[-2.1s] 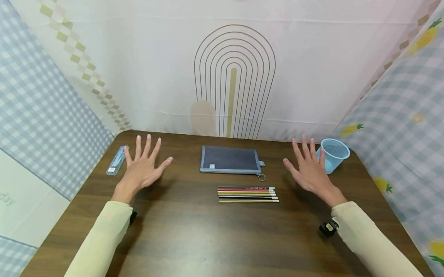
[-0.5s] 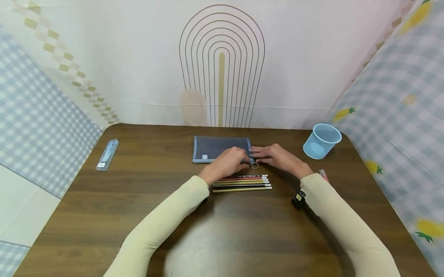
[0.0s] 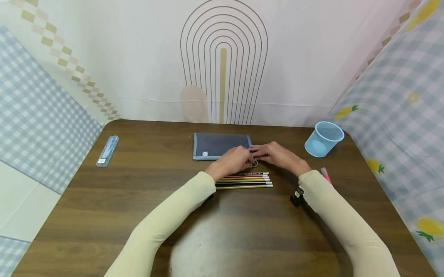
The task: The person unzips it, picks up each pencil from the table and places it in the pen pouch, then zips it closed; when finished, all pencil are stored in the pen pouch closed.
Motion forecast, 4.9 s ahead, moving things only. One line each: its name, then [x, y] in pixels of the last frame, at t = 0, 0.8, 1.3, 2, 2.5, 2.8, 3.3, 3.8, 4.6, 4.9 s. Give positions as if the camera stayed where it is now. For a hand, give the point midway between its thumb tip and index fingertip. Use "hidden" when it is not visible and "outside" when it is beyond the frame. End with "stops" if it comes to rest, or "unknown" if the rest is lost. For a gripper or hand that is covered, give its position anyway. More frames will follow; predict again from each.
blue mesh zipper pen pouch: [222, 146] [222, 146] [219, 146] [232, 139] [231, 142] [231, 144] [226, 145] stops
black patterned pencil: [242, 174] [242, 174] [242, 174] [242, 174] [242, 174] [242, 174] [242, 174] [242, 174] [233, 157] [229, 170]
left hand: [256, 165] [250, 161] [246, 148] [193, 142] [208, 148] [210, 145] [207, 142] stops
right hand: [256, 158] [254, 160] [254, 150] [267, 142] [263, 144] [262, 145] [251, 149] [243, 172] [238, 161] [231, 167]

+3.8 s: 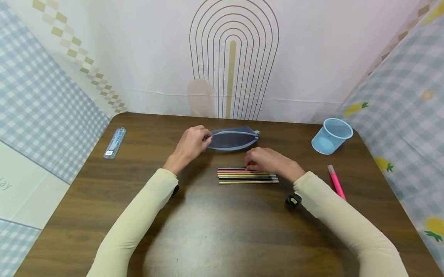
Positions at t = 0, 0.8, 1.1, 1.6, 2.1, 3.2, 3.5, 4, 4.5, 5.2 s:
black patterned pencil: [243, 168] [240, 152] [236, 165] [231, 142] [233, 141] hidden hidden hidden hidden hidden
red pencil: [246, 172] [246, 172] [246, 172] [246, 172] [246, 172] [246, 172] [244, 169] [244, 161] [240, 159] [232, 142]
right hand: [249, 168] [244, 156] [237, 162] [233, 141] [231, 140] [247, 170] [250, 168] [248, 162] [242, 155] [235, 140]

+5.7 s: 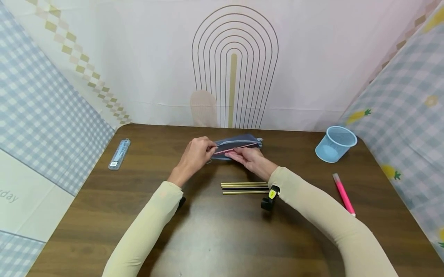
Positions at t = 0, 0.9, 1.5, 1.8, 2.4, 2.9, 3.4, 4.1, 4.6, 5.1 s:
yellow pencil: [249, 183] [249, 183] [249, 183] [247, 181] [242, 182] [233, 161] [234, 153] hidden hidden hidden
right hand: [234, 148] [240, 178] [253, 181] [254, 181] [242, 180] [237, 159] [235, 152] [234, 150] [234, 164] [254, 182]

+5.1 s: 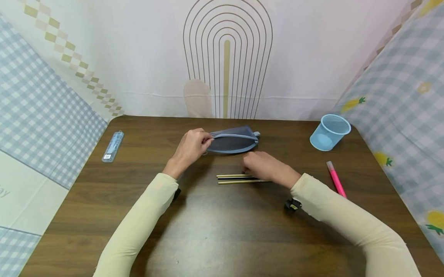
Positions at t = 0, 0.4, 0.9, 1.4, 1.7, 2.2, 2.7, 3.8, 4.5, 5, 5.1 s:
yellow pencil: [244, 175] [243, 174] [234, 163] [231, 157] [230, 149] [229, 144] [225, 139] hidden hidden hidden hidden
dark navy pencil: [246, 178] [246, 178] [246, 178] [246, 178] [246, 178] [246, 178] [246, 178] [246, 178] [238, 166] [230, 164] [229, 159]
right hand: [249, 172] [250, 173] [240, 167] [234, 157] [233, 147] [230, 143] [232, 141] [249, 176] [243, 168] [233, 161] [234, 157]

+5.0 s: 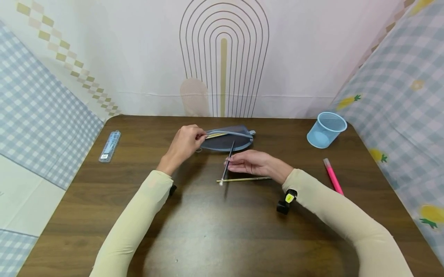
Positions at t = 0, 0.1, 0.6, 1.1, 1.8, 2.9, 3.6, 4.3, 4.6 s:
dark navy pencil: [228, 162] [227, 158] [223, 144] [224, 143] hidden hidden hidden hidden hidden
yellow pencil: [246, 179] [246, 179] [246, 179] [246, 179] [246, 179] [238, 180] [223, 145] [220, 140] hidden
left hand: [208, 136] [208, 136] [208, 138] [208, 140] [208, 139] [208, 138] [210, 139] [210, 141] [211, 145]
right hand: [231, 160] [231, 155] [228, 142] [226, 141] [223, 145] [238, 180] [230, 142] [227, 142] [226, 147]

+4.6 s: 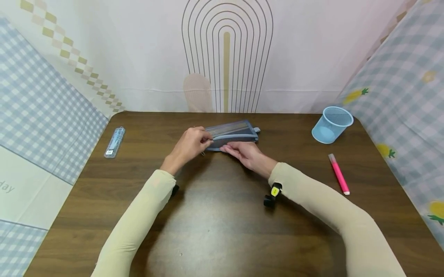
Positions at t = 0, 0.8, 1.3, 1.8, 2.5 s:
left hand: [214, 141] [200, 146] [202, 148] [201, 143] [195, 146]
right hand: [230, 143] [208, 156] [206, 154] [212, 146] [265, 143]

